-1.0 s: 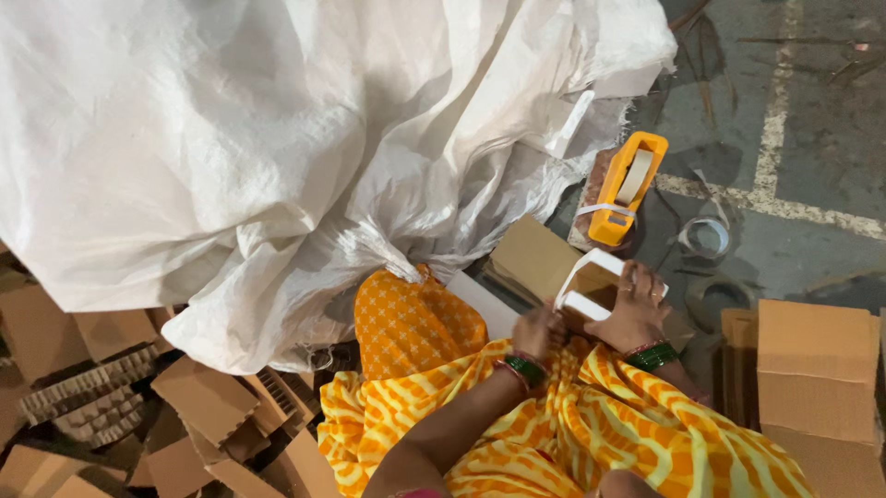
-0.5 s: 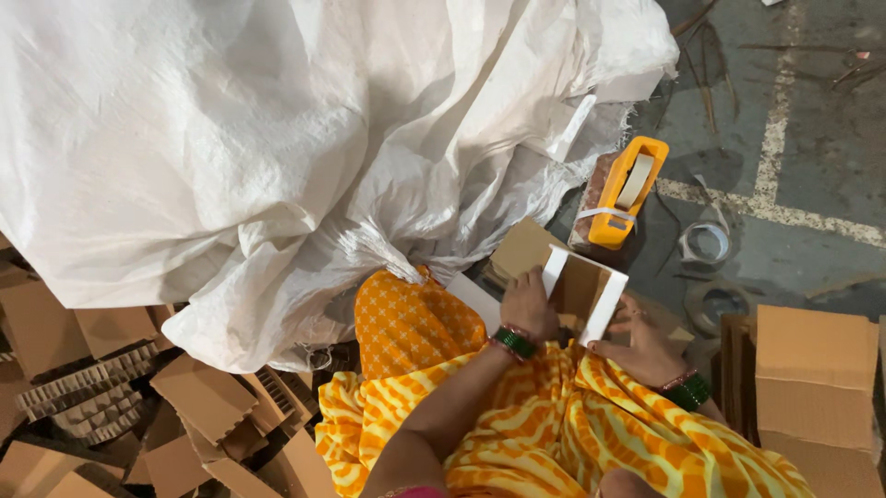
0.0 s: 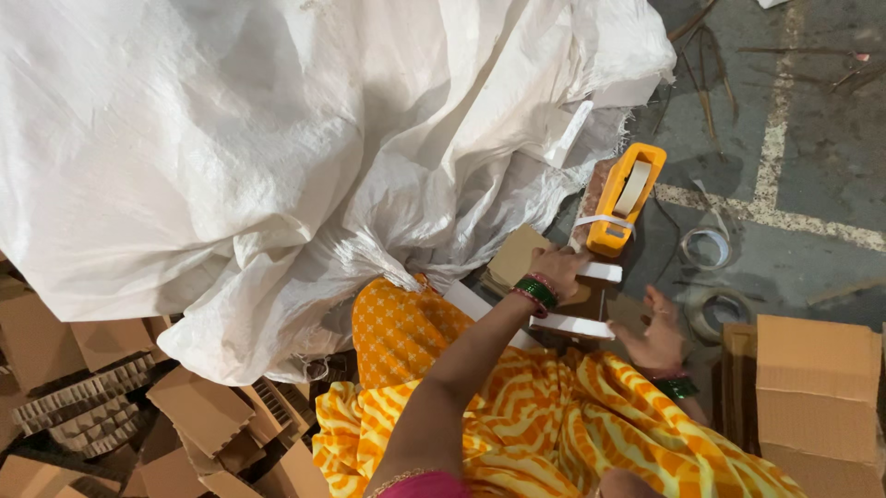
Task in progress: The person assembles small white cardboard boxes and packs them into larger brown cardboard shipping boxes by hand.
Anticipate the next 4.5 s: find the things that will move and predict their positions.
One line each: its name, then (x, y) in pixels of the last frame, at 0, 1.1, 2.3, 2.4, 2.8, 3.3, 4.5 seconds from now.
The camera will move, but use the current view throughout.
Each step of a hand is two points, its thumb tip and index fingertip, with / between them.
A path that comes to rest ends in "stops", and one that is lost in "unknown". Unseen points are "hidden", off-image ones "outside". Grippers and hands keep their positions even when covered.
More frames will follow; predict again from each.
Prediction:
small brown cardboard box with white U-shaped rim: (581, 299) (585, 301) (582, 308) (579, 309) (586, 313) (581, 314) (603, 321)
left hand: (571, 283)/(589, 255) (591, 296)/(601, 267) (579, 288)/(598, 251) (583, 294)/(597, 252) (574, 295)/(597, 273) (577, 294)/(599, 273) (618, 235)/(619, 235)
right hand: (614, 321)/(649, 289) (645, 298)/(655, 285) (601, 300)/(603, 304) (599, 302)/(607, 307) (630, 268)/(626, 268) (610, 276)/(606, 275) (637, 314)/(640, 289)

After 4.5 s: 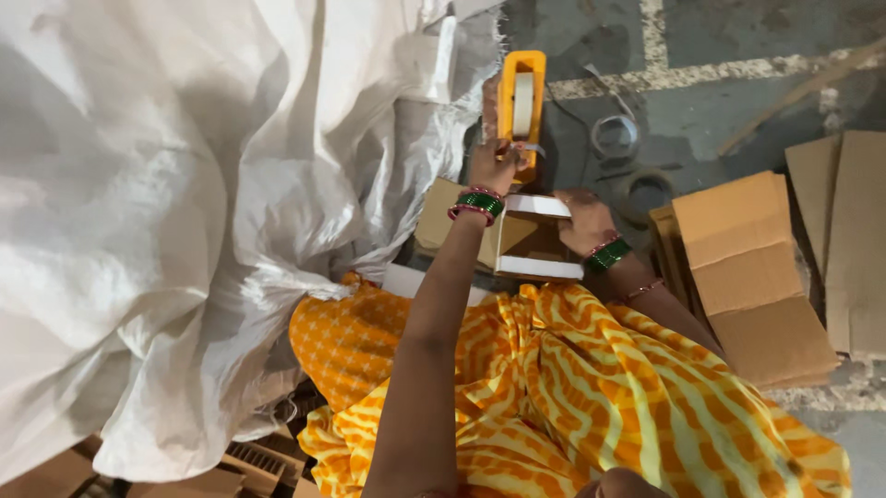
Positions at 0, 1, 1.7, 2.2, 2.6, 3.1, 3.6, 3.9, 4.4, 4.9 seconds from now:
small brown cardboard box with white U-shaped rim: (536, 237) (541, 223) (535, 224) (533, 239) (545, 243) (544, 228) (511, 218) (512, 222) (522, 219) (532, 216)
left hand: (516, 147)/(518, 147) (520, 208)/(519, 204) (514, 208)/(501, 215) (519, 178)/(517, 179) (528, 190)/(508, 196) (458, 217)/(456, 215) (501, 263)/(461, 231) (494, 262)/(467, 234) (492, 180)/(481, 164) (534, 141)/(537, 145)
right hand: (563, 217)/(557, 192) (550, 206)/(550, 182) (549, 206)/(552, 177) (551, 224)/(553, 200) (564, 224)/(562, 197) (568, 218)/(576, 190) (539, 270)/(565, 238) (535, 228)/(575, 172) (539, 221)/(565, 175) (537, 221)/(565, 180)

